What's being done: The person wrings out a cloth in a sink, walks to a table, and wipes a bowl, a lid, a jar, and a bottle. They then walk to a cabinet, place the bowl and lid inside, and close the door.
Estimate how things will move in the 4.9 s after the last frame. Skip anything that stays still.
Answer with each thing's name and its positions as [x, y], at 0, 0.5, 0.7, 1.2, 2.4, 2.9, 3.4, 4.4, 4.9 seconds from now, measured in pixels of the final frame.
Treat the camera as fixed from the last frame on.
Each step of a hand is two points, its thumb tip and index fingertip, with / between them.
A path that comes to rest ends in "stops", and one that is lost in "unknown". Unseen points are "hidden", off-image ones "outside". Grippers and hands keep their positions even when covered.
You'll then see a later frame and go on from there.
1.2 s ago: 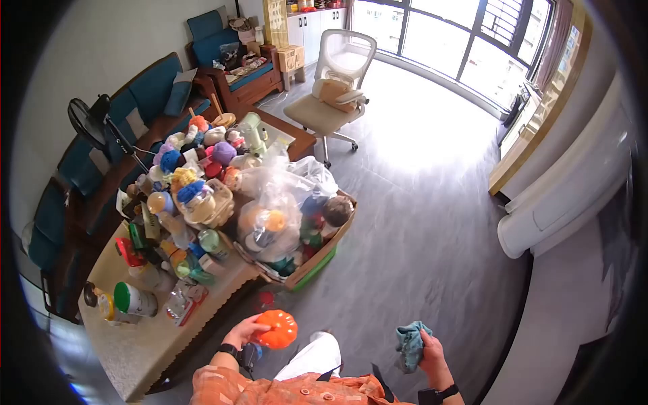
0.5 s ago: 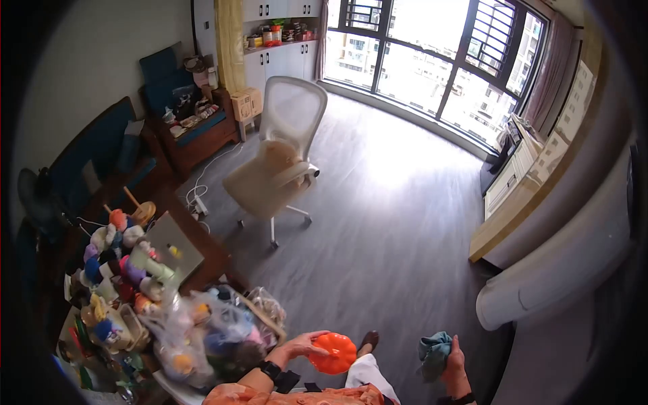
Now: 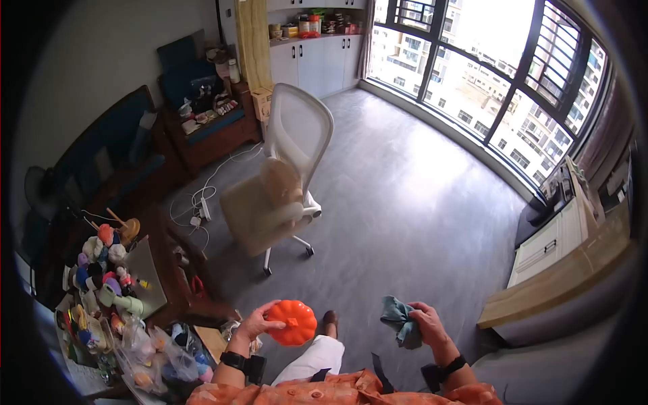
orange pumpkin-shaped lidded bowl: [291, 322] [381, 187] [380, 160] [355, 107] [330, 61] [328, 58] [327, 54] [319, 57] [309, 60]
teal cloth: [401, 321] [454, 222] [442, 174] [386, 107] [340, 57] [334, 55] [334, 51] [327, 54] [318, 59]
grey cabinet door with black handle: [283, 66] [283, 66] [283, 66] [283, 66] [283, 66] [283, 66] [281, 62] [280, 72] [273, 79]
left hand: [286, 325]/[283, 302] [379, 176]/[377, 169] [380, 149]/[375, 145] [356, 96]/[349, 96] [323, 53]/[321, 57] [301, 48]/[296, 50] [298, 49]/[294, 51] [300, 59]/[292, 60] [288, 65]/[282, 65]
right hand: [412, 314]/[405, 308] [459, 212]/[454, 204] [444, 164]/[438, 163] [379, 96]/[377, 104] [335, 52]/[333, 59] [332, 51]/[331, 57] [330, 47]/[329, 53] [322, 50]/[321, 56] [313, 52]/[312, 59]

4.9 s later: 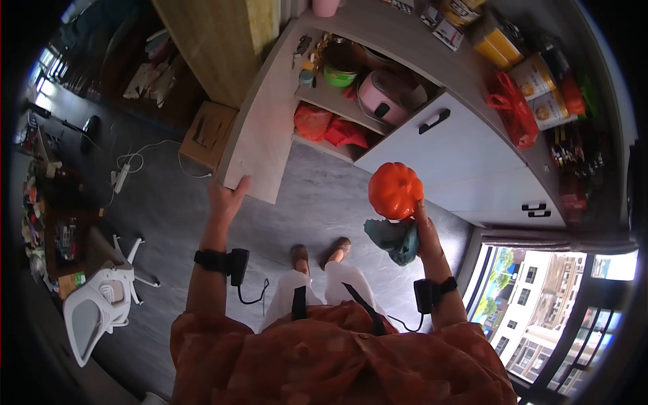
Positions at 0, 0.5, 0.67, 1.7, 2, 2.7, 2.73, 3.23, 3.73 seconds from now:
orange pumpkin-shaped lidded bowl: [395, 190] [370, 87] [356, 61] [340, 49] [343, 52] [343, 52] [343, 52] hidden hidden
teal cloth: [393, 239] [377, 129] [367, 96] [358, 79] [370, 162] [442, 229] [446, 230] [476, 230] [478, 234]
grey cabinet door with black handle: [262, 130] [273, 124] [275, 124] [276, 125] [270, 130] [324, 112] [326, 112] [329, 94] [323, 91]
left hand: [249, 180]/[236, 160] [243, 176]/[227, 154] [242, 176]/[228, 154] [244, 175]/[231, 154] [248, 176]/[230, 156] [383, 162]/[377, 140] [388, 154]/[381, 137] [414, 106]/[403, 107] [411, 100]/[401, 101]
right hand: [421, 201]/[400, 206] [392, 83]/[376, 92] [375, 55]/[362, 66] [358, 52]/[359, 53] [364, 127]/[361, 134] [455, 198]/[442, 201] [460, 199]/[447, 201] [490, 202]/[478, 205] [489, 206]/[477, 210]

